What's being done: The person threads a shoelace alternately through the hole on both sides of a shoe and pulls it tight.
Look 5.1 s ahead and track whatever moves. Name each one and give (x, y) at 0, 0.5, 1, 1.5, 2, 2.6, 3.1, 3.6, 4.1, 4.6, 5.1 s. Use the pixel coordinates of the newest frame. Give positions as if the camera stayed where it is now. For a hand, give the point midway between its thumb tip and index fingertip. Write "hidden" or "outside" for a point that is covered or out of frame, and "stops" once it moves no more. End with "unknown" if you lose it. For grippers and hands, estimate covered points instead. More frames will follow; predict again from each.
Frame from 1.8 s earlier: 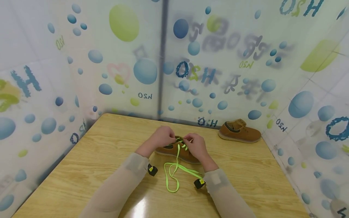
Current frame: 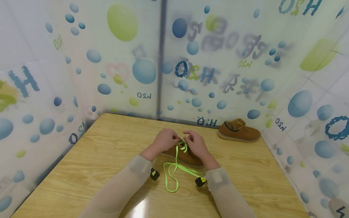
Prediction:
brown suede shoe: (182, 155) (181, 155) (181, 155) (181, 155) (182, 154) (182, 154) (182, 154) (182, 154) (179, 149) (166, 144) (155, 139)
neon green shoelace: (181, 146) (181, 146) (181, 144) (181, 144) (181, 143) (182, 143) (181, 143) (182, 144) (177, 142) (164, 137) (154, 133)
left hand: (176, 142) (176, 141) (173, 136) (172, 137) (172, 137) (172, 138) (173, 138) (172, 137) (169, 135) (152, 131) (133, 125)
right hand: (180, 137) (180, 139) (182, 137) (186, 135) (197, 131) (203, 129) (194, 137) (196, 142) (196, 152) (183, 148) (172, 144)

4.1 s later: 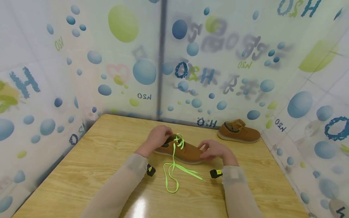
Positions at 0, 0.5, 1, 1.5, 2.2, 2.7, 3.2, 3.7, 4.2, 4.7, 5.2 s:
brown suede shoe: (179, 150) (167, 145) (155, 140) (134, 134) (123, 125) stops
neon green shoelace: (177, 142) (164, 138) (154, 134) (133, 128) (122, 119) stops
left hand: (169, 135) (152, 131) (134, 126) (111, 120) (100, 116) (106, 115) (174, 125) (210, 138) (219, 138) (223, 135) (221, 135)
right hand: (196, 153) (183, 148) (172, 145) (152, 141) (140, 135) (158, 129) (223, 130) (255, 138) (253, 137) (255, 138) (257, 138)

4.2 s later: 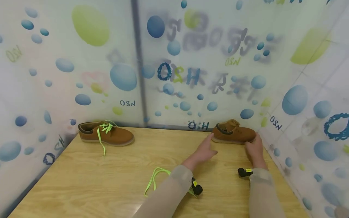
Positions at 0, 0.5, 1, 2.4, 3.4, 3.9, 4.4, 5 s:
brown suede shoe: (233, 134) (234, 133) (233, 134) (180, 159) (174, 168) stops
left hand: (211, 142) (215, 139) (213, 138) (154, 155) (148, 162) (155, 148) (178, 164) (175, 168)
right hand: (248, 138) (251, 139) (253, 139) (203, 159) (196, 167) (196, 176) (194, 195) (192, 191)

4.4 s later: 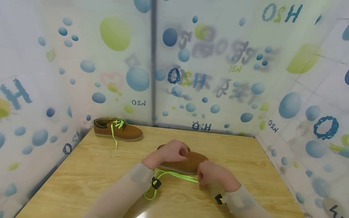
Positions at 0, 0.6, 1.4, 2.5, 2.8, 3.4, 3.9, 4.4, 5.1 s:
right hand: (199, 185) (197, 181) (198, 178) (194, 173) (194, 164) (187, 162) (186, 164) (187, 164) (184, 161)

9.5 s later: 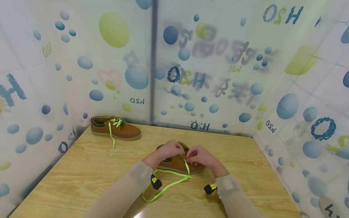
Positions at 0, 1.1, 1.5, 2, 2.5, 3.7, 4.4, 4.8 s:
neon green shoelace: (170, 180) (169, 180) (169, 180) (169, 181) (169, 180) (182, 161) (176, 150) (176, 149)
left hand: (181, 154) (181, 155) (182, 155) (182, 156) (181, 155) (157, 119) (134, 105) (135, 104)

